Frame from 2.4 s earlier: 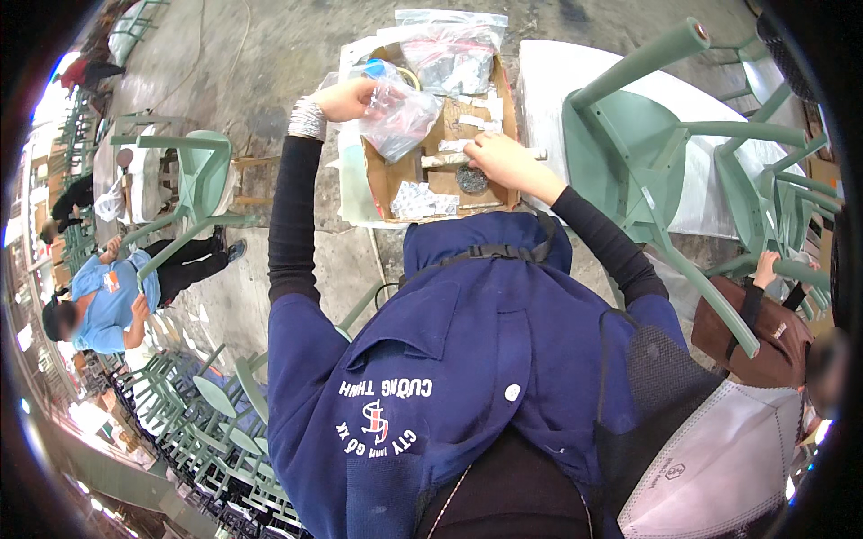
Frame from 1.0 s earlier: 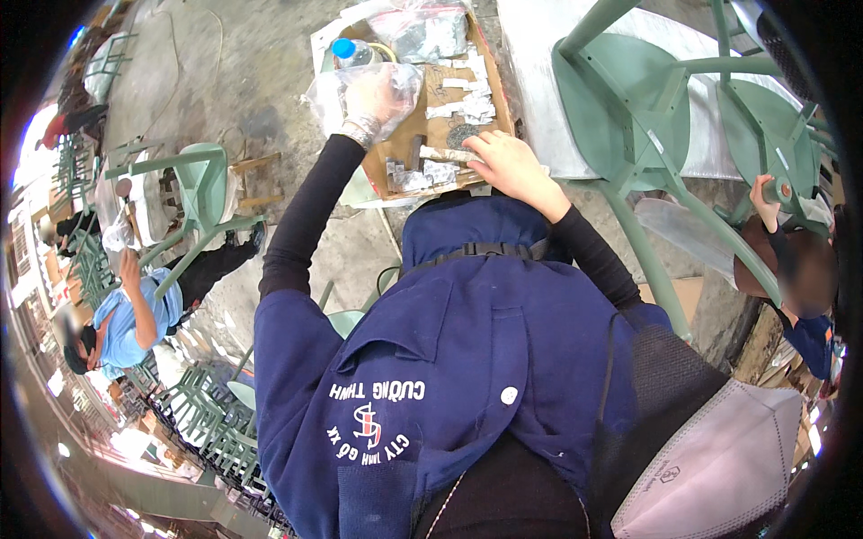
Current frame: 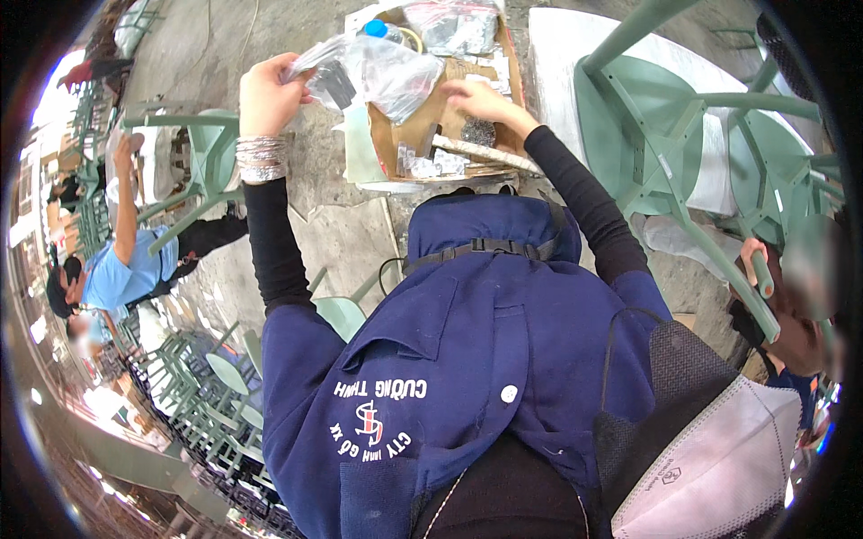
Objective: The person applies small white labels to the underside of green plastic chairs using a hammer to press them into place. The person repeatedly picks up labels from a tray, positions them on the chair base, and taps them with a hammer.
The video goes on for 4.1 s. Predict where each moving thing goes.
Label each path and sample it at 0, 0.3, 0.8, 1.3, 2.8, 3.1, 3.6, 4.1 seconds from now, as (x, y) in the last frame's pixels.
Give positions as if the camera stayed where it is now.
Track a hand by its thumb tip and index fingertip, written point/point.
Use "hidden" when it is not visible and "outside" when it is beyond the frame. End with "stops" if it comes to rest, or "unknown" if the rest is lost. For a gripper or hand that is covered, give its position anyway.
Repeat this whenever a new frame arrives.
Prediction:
bundle of label strips: (328, 81) (355, 112) (421, 131) (411, 113) (406, 132) stops
left hand: (315, 66)/(310, 64) (336, 109)/(336, 106) (410, 131)/(402, 123) (402, 114)/(411, 111) (407, 160)/(398, 161) (420, 153)/(431, 153) (419, 158)/(425, 159) (413, 169)/(406, 169)
right hand: (450, 102)/(441, 90) (456, 90)/(448, 78) (439, 125)/(432, 107) (418, 124)/(416, 132) (454, 114)/(462, 100) (433, 129)/(433, 138) (447, 128)/(437, 129) (457, 140)/(462, 135)

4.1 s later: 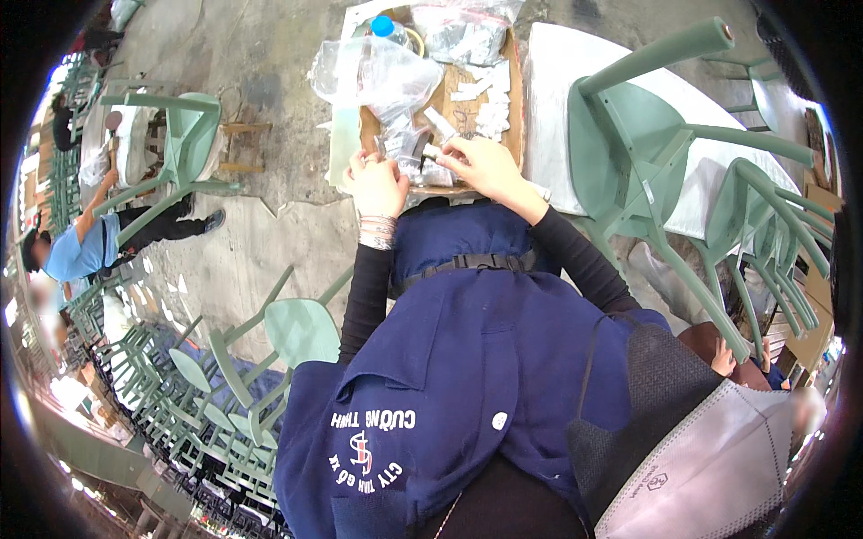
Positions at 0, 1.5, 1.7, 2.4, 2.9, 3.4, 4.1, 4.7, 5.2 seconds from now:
white label strip: hidden hidden hidden hidden hidden hidden (423, 130) (404, 143) (423, 138)
left hand: (400, 174)/(392, 175) (485, 70)/(481, 52) (479, 63)/(477, 47) (448, 145)/(434, 147) (399, 146)/(388, 145) (393, 136)/(390, 130) (418, 147)/(413, 135) (399, 157)/(404, 158) (414, 147)/(422, 152)
right hand: (451, 150)/(456, 145) (491, 83)/(484, 73) (477, 109)/(470, 103) (475, 79)/(474, 75) (419, 164)/(422, 153) (407, 135)/(422, 117) (427, 128)/(434, 126) (409, 122)/(408, 135) (436, 127)/(444, 132)

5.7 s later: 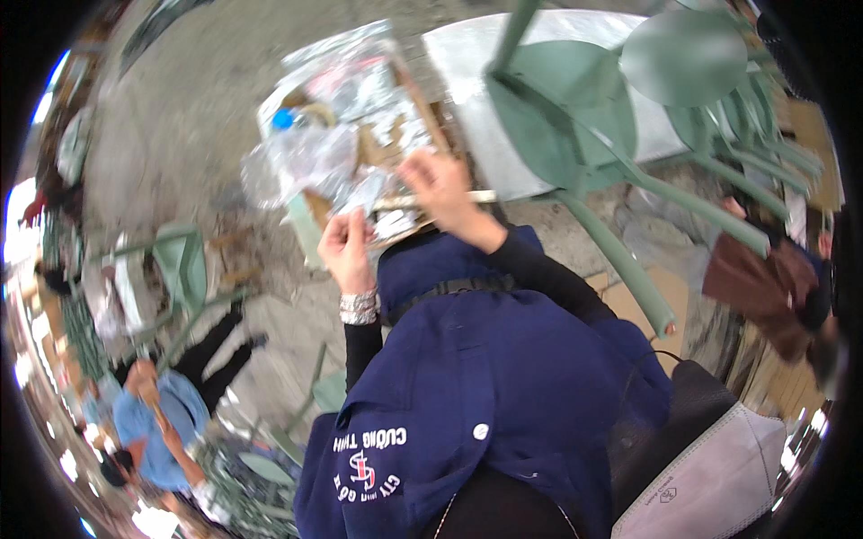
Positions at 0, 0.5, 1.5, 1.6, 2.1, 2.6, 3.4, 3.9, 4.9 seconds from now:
white label strip: (384, 190) (397, 178) hidden hidden hidden hidden hidden hidden hidden
white label strip: hidden hidden hidden hidden (363, 210) (379, 209) (382, 206) hidden hidden
left hand: (356, 211)/(362, 221) (347, 228)/(361, 231) unknown
right hand: (400, 180)/(404, 181) (421, 151)/(416, 159) (377, 194)/(367, 187) (378, 187)/(368, 181) (367, 187)/(368, 187) (379, 192)/(380, 202) (388, 186)/(392, 196) (364, 212)/(368, 217) (377, 177)/(383, 167)

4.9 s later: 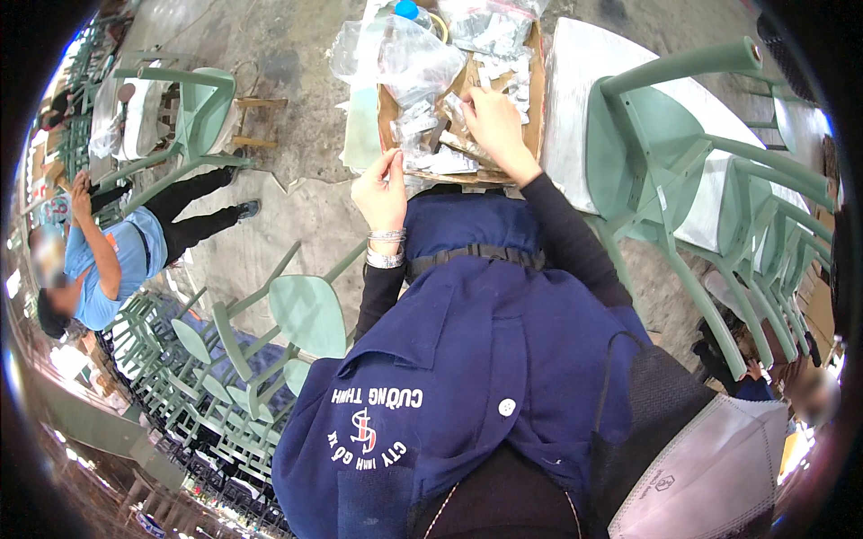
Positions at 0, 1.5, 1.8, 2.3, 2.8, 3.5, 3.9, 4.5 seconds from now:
left hand: (398, 156)/(395, 151) (404, 159)/(401, 158) (398, 151)/(397, 146) (409, 150)/(410, 141) (413, 148)/(411, 142) (469, 87)/(472, 84) (482, 96)/(482, 80) (387, 143)/(381, 142)
right hand: (459, 110)/(470, 105) (477, 134)/(475, 134) (478, 139)/(474, 138) (482, 144)/(478, 140) (431, 148)/(430, 139) (519, 76)/(520, 64) (530, 102)/(530, 92) (417, 142)/(409, 134)

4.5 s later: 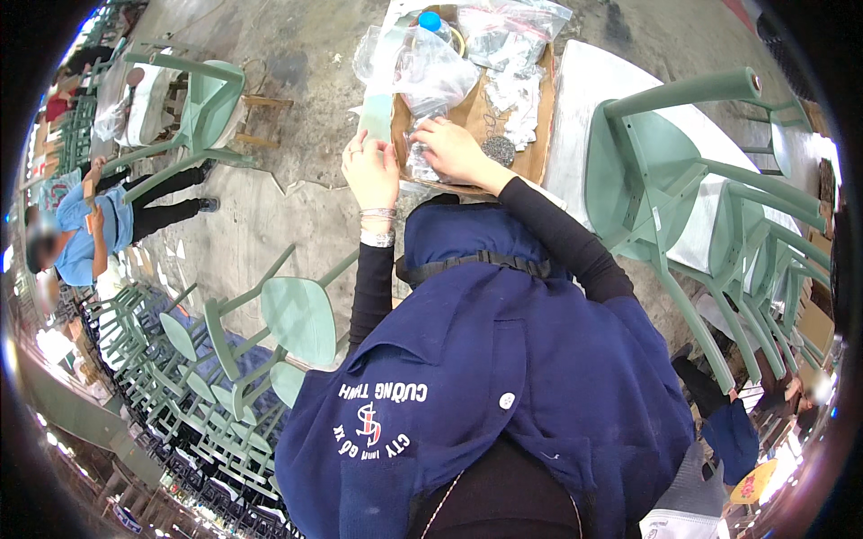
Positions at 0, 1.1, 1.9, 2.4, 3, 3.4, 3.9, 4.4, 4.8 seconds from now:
left hand: (396, 151)/(390, 149) (413, 145)/(404, 141) (441, 154)/(449, 151) (435, 159)/(439, 163) (408, 130)/(402, 111) (429, 151)/(437, 151) (437, 158)/(446, 161) (439, 157)/(445, 162) (367, 163)/(375, 170)
right hand: (425, 153)/(418, 144) (510, 100)/(509, 93) (458, 124)/(453, 131) (463, 138)/(464, 148) (437, 125)/(441, 119) (461, 125)/(455, 126) (483, 131)/(477, 134) (468, 141)/(464, 141) (445, 147)/(450, 144)

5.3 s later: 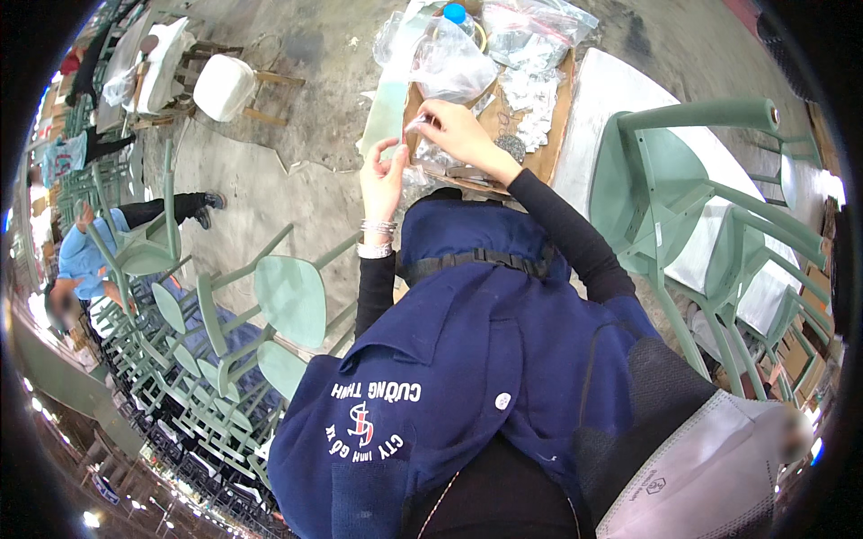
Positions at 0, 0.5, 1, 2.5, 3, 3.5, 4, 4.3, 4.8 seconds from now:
hammer with tape-wrapped handle: (565, 195) (565, 195) (565, 195) (546, 133) (539, 135) stops
white label strip: (415, 124) (437, 143) (450, 154) hidden hidden hidden hidden hidden hidden
wad of clear plastic film scraps: hidden (531, 89) (531, 89) (531, 89) (537, 82) (518, 103) (536, 101) (613, 149) hidden
left hand: (402, 150)/(401, 147) (431, 149)/(435, 157) (430, 154)/(424, 168) (454, 144)/(460, 139) (526, 92)/(516, 77) (501, 119)/(516, 71) (532, 111)/(535, 91) (597, 145)/(603, 137) (569, 129)/(585, 120)
right hand: (420, 129)/(426, 122) (441, 140)/(432, 151) (468, 129)/(466, 138) (526, 130)/(531, 121) (544, 100)/(546, 74) (529, 113)/(530, 70) (547, 106)/(542, 87) (609, 152)/(612, 136) (529, 146)/(531, 126)

